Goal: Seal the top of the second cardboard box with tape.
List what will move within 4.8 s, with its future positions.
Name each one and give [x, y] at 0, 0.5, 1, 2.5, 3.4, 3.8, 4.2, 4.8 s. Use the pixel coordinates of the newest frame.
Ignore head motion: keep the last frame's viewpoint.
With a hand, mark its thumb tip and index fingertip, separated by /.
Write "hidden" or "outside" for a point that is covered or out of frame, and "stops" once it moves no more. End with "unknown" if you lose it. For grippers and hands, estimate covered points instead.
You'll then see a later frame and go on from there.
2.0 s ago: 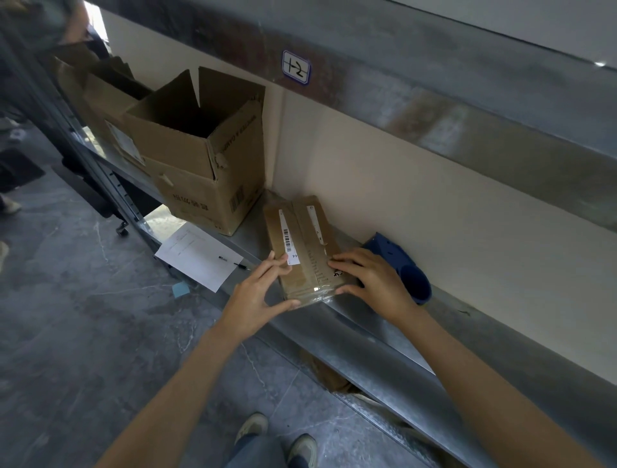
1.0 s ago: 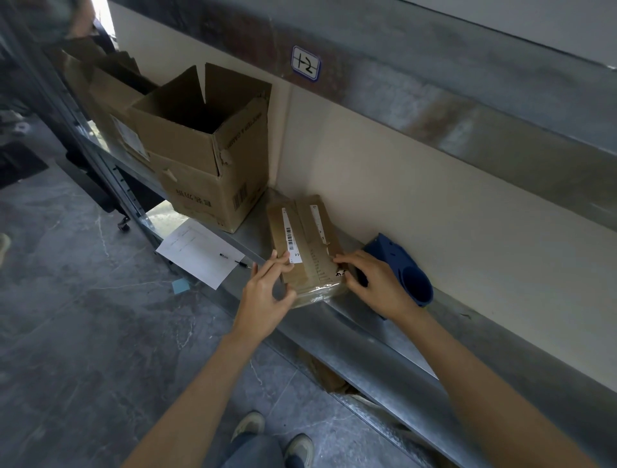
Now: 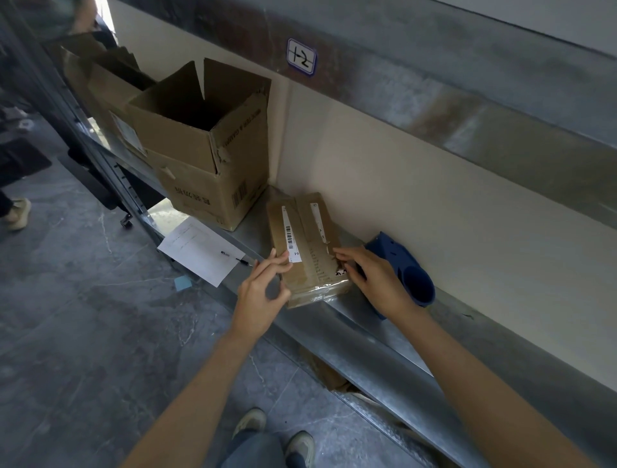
flat cardboard box with barcode label: [308, 248] [307, 247] [307, 247] [292, 242] [301, 236] stops
left hand: [285, 286]/[290, 267] [304, 292]/[292, 267] [314, 293]/[293, 267] [274, 261]/[271, 222] [288, 248]/[283, 197] [287, 249]/[287, 203] [283, 253]/[286, 204] [280, 256]/[281, 201]
right hand: [349, 268]/[335, 248] [333, 291]/[331, 242] [326, 286]/[329, 256] [316, 250]/[344, 237] [324, 248]/[349, 232] [324, 250]/[347, 235] [325, 251]/[345, 239] [319, 247]/[343, 232]

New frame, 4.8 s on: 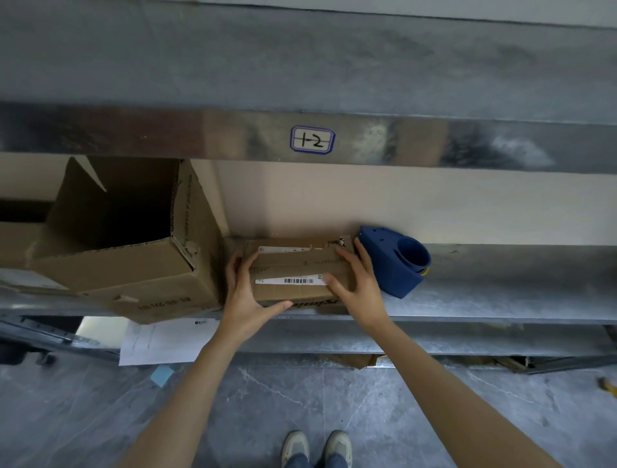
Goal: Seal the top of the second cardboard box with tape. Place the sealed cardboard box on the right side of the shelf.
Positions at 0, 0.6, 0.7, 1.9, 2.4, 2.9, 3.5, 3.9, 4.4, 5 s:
flat cardboard box with barcode label: [297, 273] [302, 256] [306, 245] [606, 230] [604, 258] [594, 269] [598, 265] [596, 264] outside outside
left hand: [291, 303]/[258, 251] [284, 294]/[248, 251] [287, 287]/[250, 243] [607, 259]/[591, 210] outside/[613, 210] outside outside outside outside/[601, 241] [480, 296]/[441, 253]
right hand: [324, 274]/[334, 247] [332, 291]/[345, 248] [338, 284]/[354, 240] outside outside outside outside outside outside [542, 257]/[535, 215]

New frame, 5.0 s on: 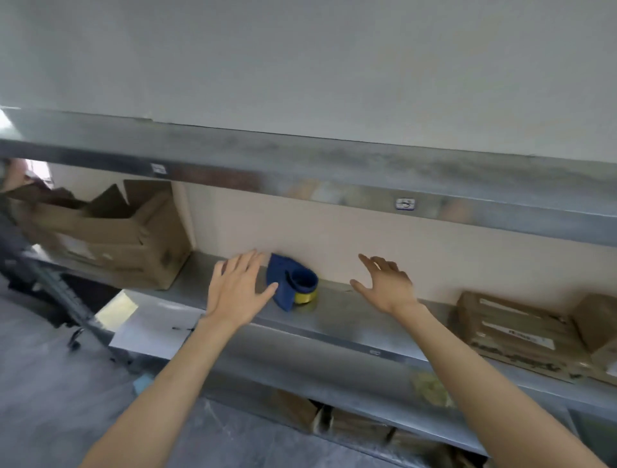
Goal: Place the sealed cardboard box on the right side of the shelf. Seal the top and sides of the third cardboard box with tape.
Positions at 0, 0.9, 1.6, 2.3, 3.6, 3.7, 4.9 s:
Procter & Gamble cardboard box: [140, 239] [140, 239] [159, 246] [210, 261] [218, 263] [219, 266] [222, 269]
left hand: [275, 279]/[261, 250] [98, 239]/[78, 209] [103, 238]/[93, 210] [147, 251]/[141, 223] [157, 267]/[147, 229] [147, 265]/[146, 226] [162, 250]/[166, 231]
right hand: [353, 277]/[362, 252] [146, 234]/[161, 206] [117, 235]/[137, 202] [159, 255]/[185, 223] [213, 245]/[223, 221] [211, 246]/[225, 223] [181, 245]/[208, 218]

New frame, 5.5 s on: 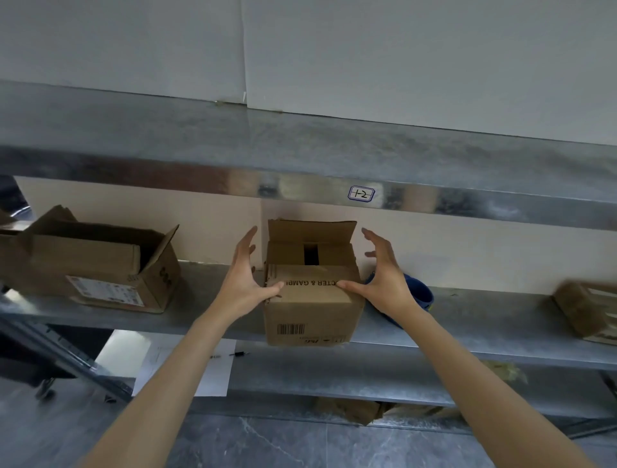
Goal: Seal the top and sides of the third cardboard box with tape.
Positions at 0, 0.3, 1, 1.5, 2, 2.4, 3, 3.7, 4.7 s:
Procter & Gamble cardboard box: [311, 291] [314, 292] [326, 295] [331, 294] [335, 291] [337, 290] [335, 292] [329, 307] [329, 307]
blue tape dispenser: [415, 294] [415, 294] [415, 294] [415, 294] [401, 295] [399, 296] [407, 285] [341, 276] [349, 270]
left hand: [285, 284]/[258, 227] [285, 283]/[276, 233] [296, 282]/[301, 265] [315, 286]/[311, 265] [316, 286]/[311, 265] [317, 286]/[311, 265] [306, 291]/[307, 265] [311, 294]/[301, 257] [300, 275]/[299, 256]
right hand: [336, 282]/[363, 228] [340, 280]/[356, 225] [335, 281]/[331, 258] [360, 266]/[355, 253] [390, 300]/[398, 275] [388, 306]/[392, 274] [403, 292]/[407, 253] [336, 281]/[329, 242] [340, 271]/[330, 241]

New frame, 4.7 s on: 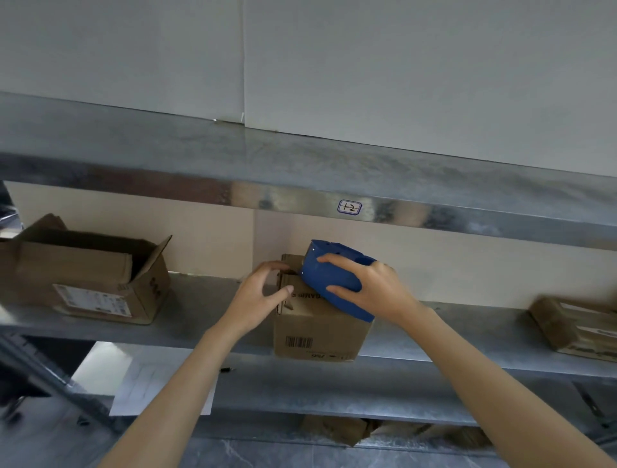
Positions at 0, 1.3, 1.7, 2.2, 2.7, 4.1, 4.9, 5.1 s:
Procter & Gamble cardboard box: [318, 317] [323, 317] [323, 317] [323, 317] [328, 306] [326, 301] stops
blue tape dispenser: [338, 279] [345, 281] [357, 281] [419, 286] [428, 279] [402, 277] stops
left hand: [290, 285]/[290, 266] [291, 265]/[305, 259] [282, 267]/[302, 258] [248, 263]/[254, 256] [295, 277]/[278, 227] [286, 291]/[273, 253] [264, 273]/[251, 253] [268, 281]/[256, 264]
right hand: [330, 281]/[320, 252] [339, 293]/[322, 265] [345, 290]/[325, 261] [397, 294]/[376, 271] [410, 289]/[393, 258] [385, 281]/[371, 261] stops

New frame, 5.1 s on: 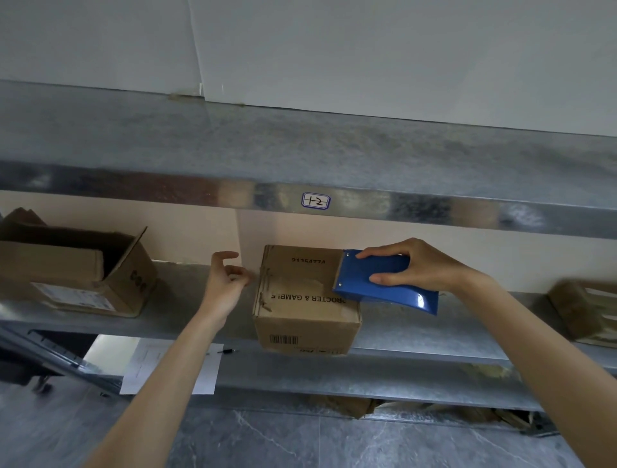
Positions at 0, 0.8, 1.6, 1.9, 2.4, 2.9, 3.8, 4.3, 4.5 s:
Procter & Gamble cardboard box: [308, 299] [308, 299] [312, 299] [316, 300] [320, 297] [318, 299] [314, 296] stops
blue tape dispenser: [385, 280] [385, 279] [388, 282] [395, 280] [431, 288] [414, 289] [391, 299] stops
left hand: [250, 274]/[237, 255] [255, 277]/[246, 265] [319, 294]/[298, 254] [318, 293]/[298, 252] [318, 293]/[299, 253] [320, 294]/[300, 252] [322, 290]/[297, 250] stops
right hand: [371, 278]/[357, 255] [371, 277]/[359, 254] [378, 286]/[361, 255] [390, 283]/[369, 253] [421, 295]/[402, 264] [395, 293]/[379, 268] [375, 301]/[382, 273] [373, 303]/[377, 273] [369, 306]/[375, 271]

